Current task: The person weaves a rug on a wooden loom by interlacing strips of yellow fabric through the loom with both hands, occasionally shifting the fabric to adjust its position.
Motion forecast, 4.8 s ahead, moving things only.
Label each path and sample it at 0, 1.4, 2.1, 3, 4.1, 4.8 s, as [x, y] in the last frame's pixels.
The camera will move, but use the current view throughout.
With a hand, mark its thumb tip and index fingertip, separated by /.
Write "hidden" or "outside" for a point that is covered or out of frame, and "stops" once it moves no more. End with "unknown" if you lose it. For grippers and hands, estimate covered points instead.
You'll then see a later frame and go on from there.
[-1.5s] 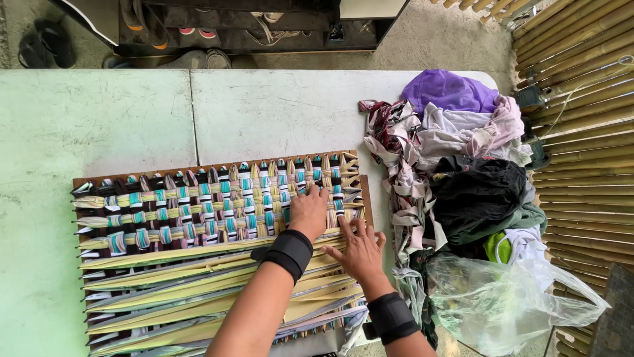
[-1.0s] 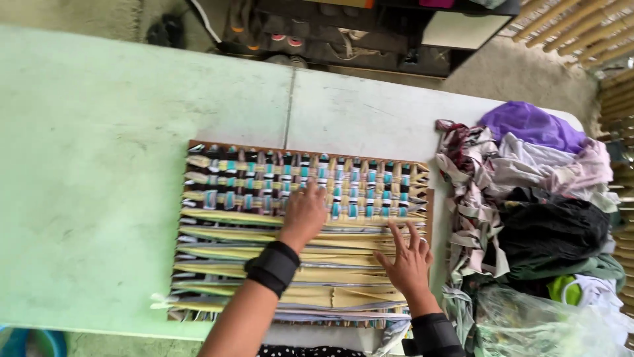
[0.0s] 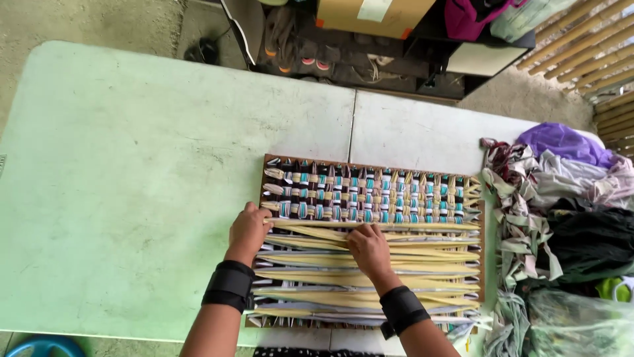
bundle of yellow and grey fabric strips: [369, 226] [365, 218] [407, 243] [493, 269] [501, 269] [496, 270]
left hand: [270, 223]/[267, 215] [261, 220]/[258, 209] [308, 231]/[304, 212] [445, 301]/[436, 293] [446, 231]/[437, 235] [446, 239]/[439, 237]
right hand: [348, 241]/[350, 238] [270, 227]/[278, 213] [325, 235]/[318, 239] [477, 228]/[467, 224] [461, 236]/[459, 233] [452, 237]/[450, 240]

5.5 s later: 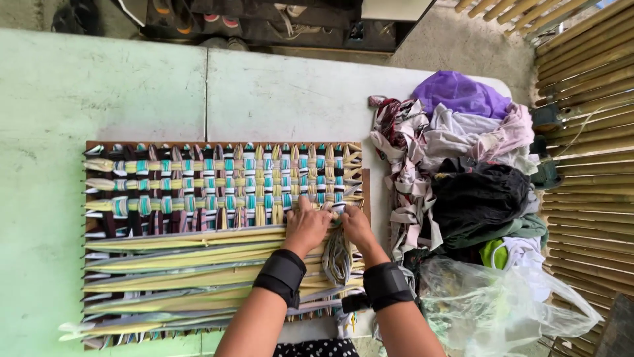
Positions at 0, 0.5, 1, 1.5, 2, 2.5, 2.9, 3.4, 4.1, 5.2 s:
bundle of yellow and grey fabric strips: [337, 253] [343, 246] [320, 207] [247, 201] [254, 205] [258, 205] stops
left hand: [329, 215]/[326, 216] [328, 211]/[321, 210] [300, 195]/[302, 200] [158, 187]/[157, 185] [177, 186]/[172, 190] stops
right hand: [343, 214]/[344, 217] [347, 230]/[353, 213] [345, 219]/[350, 207] [337, 211]/[349, 197] [344, 225]/[347, 223] [357, 205]/[367, 202] [377, 197]/[374, 199] [364, 205]/[370, 200] [352, 205]/[353, 203] [362, 203]/[363, 206]

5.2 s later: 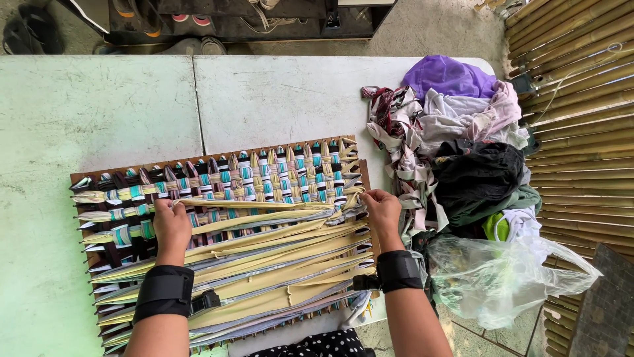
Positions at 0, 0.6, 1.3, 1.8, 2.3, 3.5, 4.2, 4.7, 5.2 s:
bundle of yellow and grey fabric strips: [263, 209] [303, 207] [316, 204] [298, 206] [296, 204] [309, 202] [309, 202] [310, 201] [304, 204]
left hand: [179, 202]/[172, 205] [279, 188]/[274, 179] [321, 206]/[318, 197] [275, 199]/[269, 191] [325, 215]/[317, 191] [306, 188]/[302, 183] [302, 192]/[301, 185] [302, 193]/[304, 185] [285, 202]/[287, 197]
right hand: [364, 194]/[366, 196] [348, 218]/[350, 215] [343, 221]/[345, 215] [346, 218]/[348, 214] [341, 214]/[342, 207] [363, 213]/[371, 208] [364, 201]/[367, 199] [364, 199]/[363, 195] [349, 211]/[350, 206]

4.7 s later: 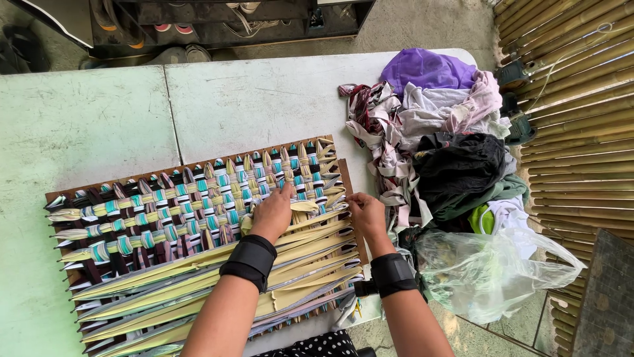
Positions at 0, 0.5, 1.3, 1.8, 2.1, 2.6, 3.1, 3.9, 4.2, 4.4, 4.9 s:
bundle of yellow and grey fabric strips: [295, 208] [288, 212] [270, 215] stops
left hand: [286, 201]/[288, 192] [268, 211]/[270, 206] [311, 207]/[313, 202] [304, 214]/[303, 210] [302, 215]/[301, 216] [305, 219]/[303, 221] [312, 210]/[298, 215] stops
right hand: [351, 203]/[350, 199] [335, 217]/[335, 211] [323, 220]/[329, 211] [322, 217]/[327, 214] [321, 217]/[330, 214] [334, 205]/[337, 206] [345, 208]/[344, 204] [335, 226]/[334, 223] [336, 227]/[334, 223] [349, 220]/[355, 210] [346, 210]/[350, 209]

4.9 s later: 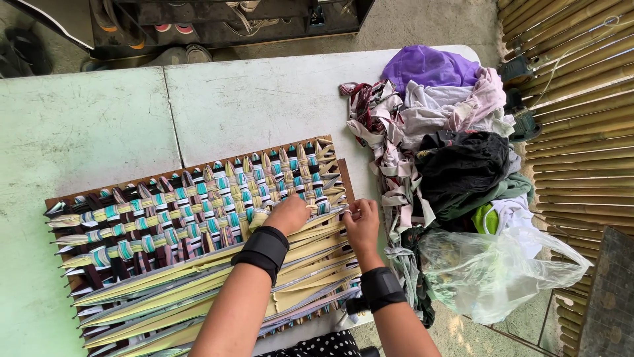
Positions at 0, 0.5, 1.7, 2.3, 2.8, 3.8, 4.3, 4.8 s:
bundle of yellow and grey fabric strips: [267, 216] [269, 216] [268, 216] [262, 219] [257, 223] [295, 216] [287, 217] [247, 222]
left hand: [311, 210]/[300, 213] [310, 206]/[304, 208] [311, 214]/[300, 212] [294, 215]/[293, 211] [288, 219]/[289, 209] [290, 219]/[280, 219] [276, 225]/[264, 214] [196, 205]/[187, 208]
right hand: [347, 211]/[352, 210] [334, 222]/[337, 219] [339, 208]/[342, 207] [339, 237]/[338, 218] [351, 309]/[341, 302] [345, 227]/[344, 215] [329, 213]/[337, 206] [338, 209]/[342, 210]

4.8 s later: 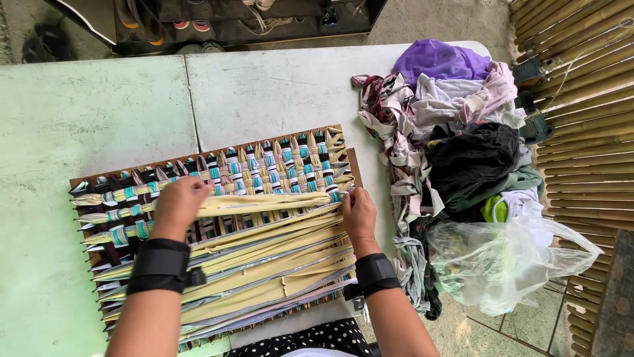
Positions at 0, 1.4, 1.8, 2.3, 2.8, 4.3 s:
left hand: [212, 186]/[203, 189] [227, 202]/[214, 201] [232, 197]/[219, 187] [330, 223]/[326, 202] [321, 227]/[332, 213] [324, 213]/[328, 211]
right hand: [347, 194]/[351, 196] [349, 196]/[348, 202] [345, 201]/[346, 200] [343, 194]/[341, 194] [350, 232]/[344, 227] [340, 219]/[344, 214]

